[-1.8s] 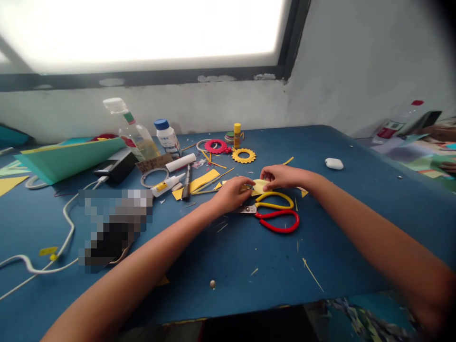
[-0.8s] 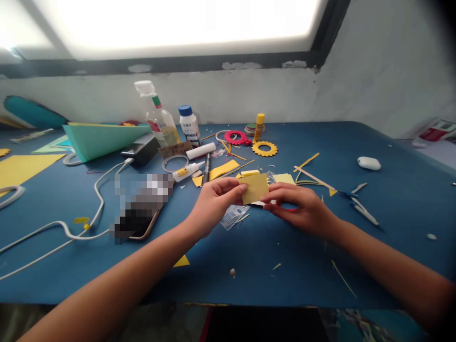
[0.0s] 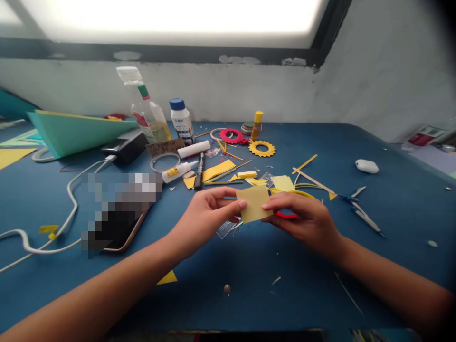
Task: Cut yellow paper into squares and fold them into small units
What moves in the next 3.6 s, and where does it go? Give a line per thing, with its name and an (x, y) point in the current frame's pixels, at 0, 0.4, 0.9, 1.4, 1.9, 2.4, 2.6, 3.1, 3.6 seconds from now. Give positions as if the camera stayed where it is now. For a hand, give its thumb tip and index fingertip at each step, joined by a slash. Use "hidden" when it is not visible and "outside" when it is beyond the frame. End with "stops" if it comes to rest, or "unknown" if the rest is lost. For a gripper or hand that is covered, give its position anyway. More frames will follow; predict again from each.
small yellow paper square: (254, 203) (258, 204) (259, 208) (259, 234) (260, 243) stops
red and yellow handled scissors: (282, 211) (282, 211) (282, 211) (291, 214) (281, 204) (287, 192) (291, 191) (301, 203) (301, 203)
clear plastic stencil ruler: (232, 225) hidden hidden hidden (236, 209) (229, 206) (218, 206) (238, 199) (277, 190)
left hand: (252, 206)/(249, 197) (260, 219)/(258, 201) (254, 213)/(252, 210) (253, 233)/(248, 236) (224, 226)/(213, 217) (213, 217)/(206, 212) (186, 214)/(186, 211) (196, 198)/(196, 199) (263, 283)/(263, 261)
right hand: (265, 219)/(263, 211) (265, 220)/(269, 218) (263, 226)/(263, 192) (292, 204)/(289, 200) (280, 211)/(263, 205) (278, 197)/(264, 192) (278, 195)/(267, 191) (273, 203)/(273, 176) (312, 212)/(302, 191)

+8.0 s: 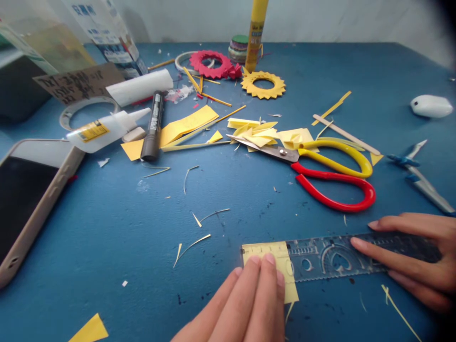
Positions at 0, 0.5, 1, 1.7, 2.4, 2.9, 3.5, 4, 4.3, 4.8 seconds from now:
small yellow paper square: hidden hidden (272, 276) (276, 271) (250, 187) (277, 201) (308, 215) (313, 220) (293, 197) (291, 203)

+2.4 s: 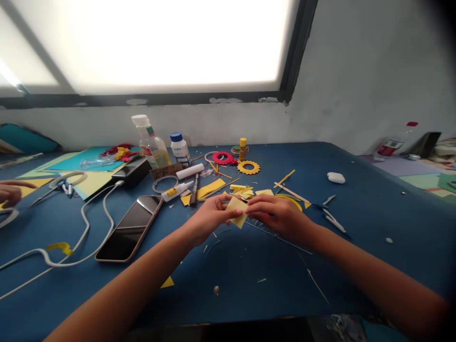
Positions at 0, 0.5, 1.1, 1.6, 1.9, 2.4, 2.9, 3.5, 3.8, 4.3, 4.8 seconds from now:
small yellow paper square: (237, 211) (245, 215) (254, 218) (254, 219) (249, 213) (248, 214) (251, 220) (248, 217) (242, 235) (226, 206) (242, 202)
left hand: (248, 210)/(244, 201) (247, 211)/(253, 217) (256, 230)/(265, 232) (256, 228)/(264, 232) (252, 217)/(256, 215) (254, 217)/(254, 211) (251, 214)/(256, 218) (250, 212)/(252, 217) (253, 217)/(251, 226) (228, 188)/(228, 191) (248, 209)/(242, 199)
right hand: (252, 215)/(244, 212) (251, 223)/(247, 222) (246, 220)/(248, 217) (246, 220)/(247, 219) (249, 218)/(249, 208) (251, 213)/(252, 219) (260, 202)/(256, 209) (249, 217)/(248, 225) (243, 230)/(246, 238) (241, 232)/(239, 233) (249, 215)/(251, 226)

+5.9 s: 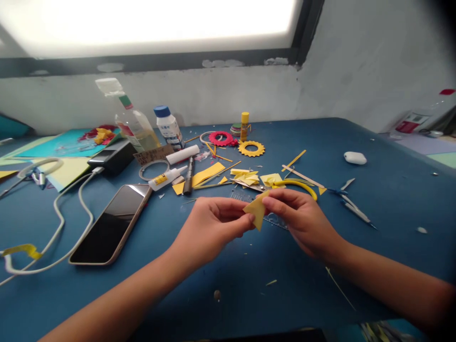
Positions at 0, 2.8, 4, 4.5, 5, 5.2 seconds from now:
small yellow paper square: (257, 209) (192, 160) (193, 164) (195, 164) (196, 164) (204, 164)
red and yellow handled scissors: (284, 192) (254, 230) (257, 231) (256, 231) (259, 225) (268, 210)
left hand: (261, 217)/(263, 213) (216, 176)/(204, 174) (215, 173)/(209, 176) (216, 174)/(210, 177) (217, 176)/(211, 178) (224, 183)/(215, 181)
right hand: (263, 202)/(258, 203) (245, 269)/(242, 239) (247, 268)/(246, 240) (247, 254)/(250, 252) (253, 238)/(259, 250) (254, 220)/(262, 220)

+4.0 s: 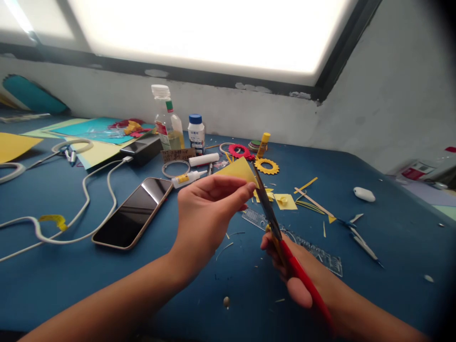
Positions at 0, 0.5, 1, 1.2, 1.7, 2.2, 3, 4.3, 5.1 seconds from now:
small yellow paper square: (239, 173) (239, 173) (240, 173) (247, 174) (277, 216) (287, 234) (291, 223) (280, 229) (281, 238)
red and yellow handled scissors: (280, 243) (279, 243) (283, 238) (287, 226) (289, 232) stops
left hand: (257, 184)/(249, 185) (257, 185)/(249, 186) (258, 187)/(250, 187) (262, 193)/(254, 191) (280, 237)/(285, 238) (286, 224)/(274, 205) (282, 216)/(272, 208) (287, 229)/(284, 228) (291, 248)/(293, 239)
right hand: (270, 275)/(260, 251) (269, 263)/(264, 263) (276, 249)/(273, 263) (273, 234)/(276, 235) (289, 218)/(278, 219) (290, 228)/(287, 236) (297, 218)/(294, 224) (284, 239)/(285, 240) (284, 233)/(285, 236)

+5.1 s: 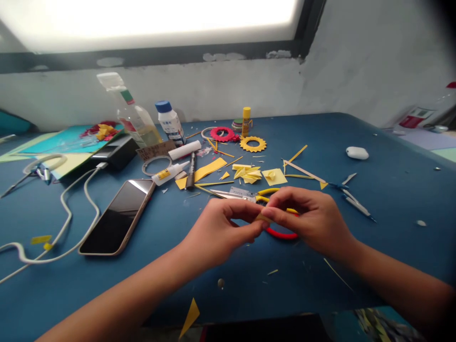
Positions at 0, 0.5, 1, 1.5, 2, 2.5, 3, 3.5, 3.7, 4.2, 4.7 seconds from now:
small yellow paper square: (262, 217) (264, 209) (262, 218) (265, 204) (262, 209) (255, 203) (306, 159) (254, 198) (256, 198) (274, 200) (266, 210)
left hand: (272, 224)/(276, 215) (273, 221)/(272, 215) (270, 213)/(274, 210) (263, 208)/(268, 204) (269, 223)/(264, 202) (264, 214)/(257, 195) (248, 194)/(242, 184) (264, 212)/(263, 206) (267, 213)/(262, 211) (257, 194)/(256, 201) (267, 218)/(267, 204)
right hand: (263, 211)/(266, 214) (265, 210)/(267, 211) (266, 211)/(267, 213) (262, 214)/(263, 212) (260, 220)/(263, 221) (278, 195)/(275, 194) (298, 170)/(298, 179) (288, 176)/(290, 185) (272, 198)/(269, 196) (282, 194)/(277, 195) (273, 196)/(257, 187)

